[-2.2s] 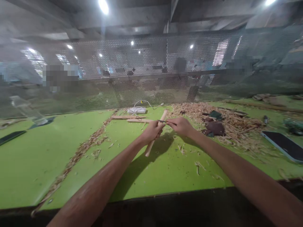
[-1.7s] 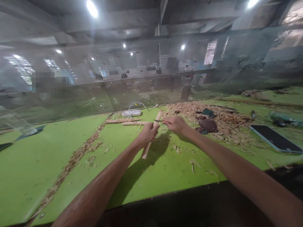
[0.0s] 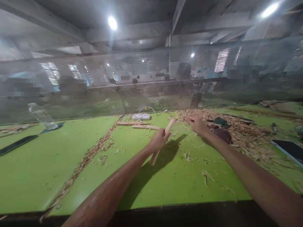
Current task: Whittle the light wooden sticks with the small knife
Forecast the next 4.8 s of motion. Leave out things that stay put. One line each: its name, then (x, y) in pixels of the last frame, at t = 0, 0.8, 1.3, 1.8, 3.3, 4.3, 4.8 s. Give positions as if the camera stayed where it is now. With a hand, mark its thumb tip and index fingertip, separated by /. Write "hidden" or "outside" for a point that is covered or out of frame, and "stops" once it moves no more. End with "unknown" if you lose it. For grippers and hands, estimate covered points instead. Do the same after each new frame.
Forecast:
light wooden stick: (163, 141) (161, 138) (164, 138) (164, 136) (163, 139) (158, 136) (155, 133)
small knife: (188, 120) (189, 119) (186, 122) (182, 124) (193, 127) (197, 117) (194, 118)
left hand: (171, 133)/(167, 137) (167, 130)/(166, 129) (168, 131)/(165, 136) (169, 131)/(165, 136) (169, 131)/(164, 136) (162, 126)/(157, 133) (157, 123)/(154, 131)
right hand: (185, 118)/(183, 119) (185, 118)/(183, 121) (183, 122)/(181, 126) (182, 124)/(185, 130) (189, 123)/(189, 123) (192, 114)/(193, 122) (188, 117)/(192, 125)

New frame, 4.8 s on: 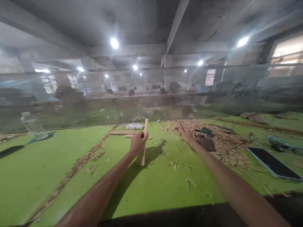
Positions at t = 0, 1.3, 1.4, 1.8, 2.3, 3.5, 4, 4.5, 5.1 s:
light wooden stick: (145, 142) (153, 134) (153, 133) (158, 131) (159, 138) stops
small knife: (181, 127) (177, 128) (175, 129) (182, 127) (182, 127) (181, 126) (179, 128) stops
left hand: (147, 132)/(145, 140) (149, 134)/(151, 135) (150, 134)/(152, 135) (145, 132)/(147, 132) (155, 138)/(152, 145) (159, 142)/(152, 148) (157, 146)/(153, 146) (153, 143)/(149, 145) (153, 144)/(149, 146)
right hand: (176, 127)/(180, 134) (169, 130)/(173, 137) (167, 134)/(173, 140) (172, 130)/(174, 134) (173, 129)/(175, 133) (174, 128)/(175, 132) (172, 132)/(173, 130) (174, 133)/(176, 132) (173, 129)/(174, 135)

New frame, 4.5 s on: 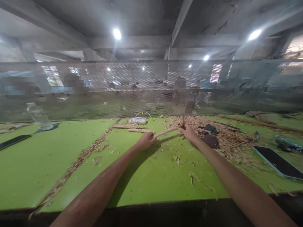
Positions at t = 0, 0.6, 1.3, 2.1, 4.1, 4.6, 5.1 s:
light wooden stick: (162, 133) (163, 134) (161, 136) (161, 137) (157, 130) (157, 131) (159, 129)
small knife: (184, 123) (183, 121) (179, 123) (178, 123) (166, 131) (170, 127) (187, 120)
left hand: (156, 138)/(152, 140) (156, 138)/(152, 141) (155, 139)/(152, 141) (156, 140)/(153, 141) (160, 131)/(154, 137) stops
right hand: (177, 129)/(180, 127) (176, 124)/(177, 131) (176, 127)/(178, 132) (173, 124)/(181, 133) (170, 134)/(165, 133) (176, 130)/(171, 129) (186, 122)/(183, 121)

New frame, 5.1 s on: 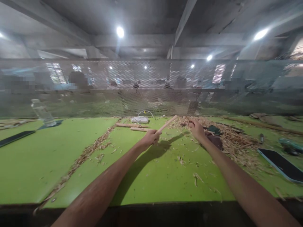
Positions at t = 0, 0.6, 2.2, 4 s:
small knife: (190, 120) (173, 127) (183, 120) (170, 128)
right hand: (189, 123)/(186, 121) (175, 129)/(172, 127) (187, 124)/(183, 122) (172, 130)/(169, 127)

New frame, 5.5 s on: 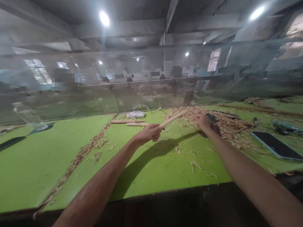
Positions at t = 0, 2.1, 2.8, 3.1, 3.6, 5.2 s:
light wooden stick: (167, 122) (163, 124) (167, 126) (163, 123) (166, 131) (155, 137)
small knife: hidden (170, 120) (199, 117) (186, 113) (179, 112) (166, 120)
left hand: (164, 127)/(161, 131) (165, 127)/(160, 132) (167, 129)/(162, 134) (164, 127)/(159, 132) (169, 135)/(166, 137) (163, 121)/(160, 129)

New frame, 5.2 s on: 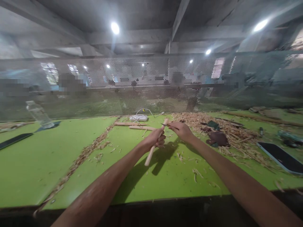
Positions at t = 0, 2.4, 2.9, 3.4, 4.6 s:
small knife: (168, 125) hidden (176, 123) hidden (173, 124)

